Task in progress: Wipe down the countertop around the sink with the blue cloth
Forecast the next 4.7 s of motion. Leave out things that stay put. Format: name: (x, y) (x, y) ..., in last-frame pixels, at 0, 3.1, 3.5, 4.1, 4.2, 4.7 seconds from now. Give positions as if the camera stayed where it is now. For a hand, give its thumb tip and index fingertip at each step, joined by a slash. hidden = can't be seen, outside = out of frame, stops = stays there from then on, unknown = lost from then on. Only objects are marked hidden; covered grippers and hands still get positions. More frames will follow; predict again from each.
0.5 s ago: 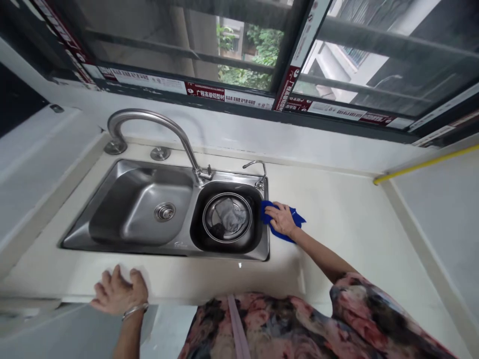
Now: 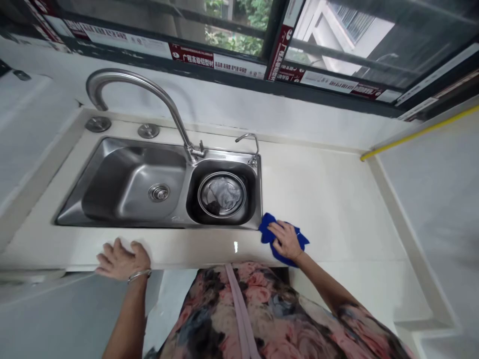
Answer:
blue cloth: (283, 239) (277, 161) (270, 178) (269, 218) (272, 225) (306, 236)
right hand: (277, 238)/(268, 227) (272, 157)/(277, 149) (262, 174)/(267, 164) (262, 215)/(262, 201) (265, 224)/(263, 210) (300, 230)/(305, 216)

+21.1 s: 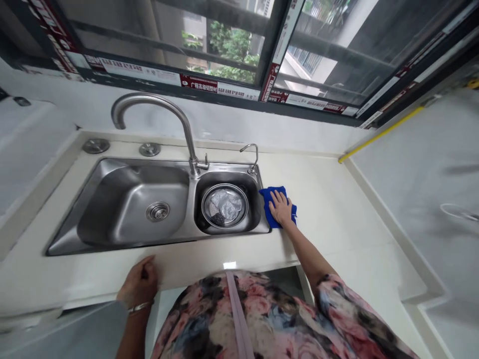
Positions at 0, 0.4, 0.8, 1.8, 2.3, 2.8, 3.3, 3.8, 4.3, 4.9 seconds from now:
blue cloth: (278, 205) (287, 244) (286, 248) (186, 266) (188, 261) (185, 235) (190, 220) (208, 204) (309, 227) (309, 224)
left hand: (145, 263)/(148, 256) (147, 264)/(150, 258) (150, 266)/(155, 259) (142, 271)/(141, 259) (204, 262)/(202, 243) (197, 233)/(195, 219) (198, 215)/(190, 206) (212, 201)/(203, 191) (306, 225)/(307, 212) (318, 233)/(316, 222)
right hand: (270, 202)/(270, 193) (282, 247)/(274, 235) (278, 251)/(271, 235) (174, 279)/(163, 266) (276, 259)/(269, 250) (277, 260)/(269, 248) (272, 258)/(267, 244) (266, 256)/(263, 244) (288, 258)/(284, 253) (294, 280)/(289, 273)

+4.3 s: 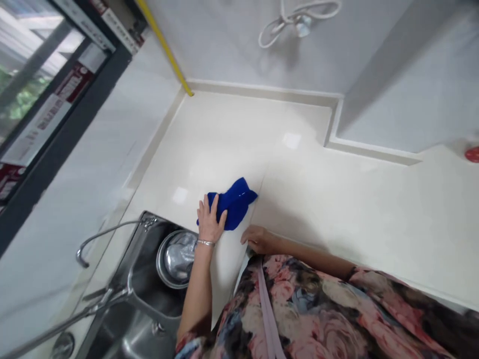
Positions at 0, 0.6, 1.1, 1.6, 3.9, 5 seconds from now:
blue cloth: (230, 205) (230, 197) (238, 194) (246, 191) (272, 206) (272, 203)
left hand: (224, 211)/(215, 197) (241, 195)/(234, 186) unknown
right hand: (247, 242)/(240, 246) (265, 247)/(259, 246) unknown

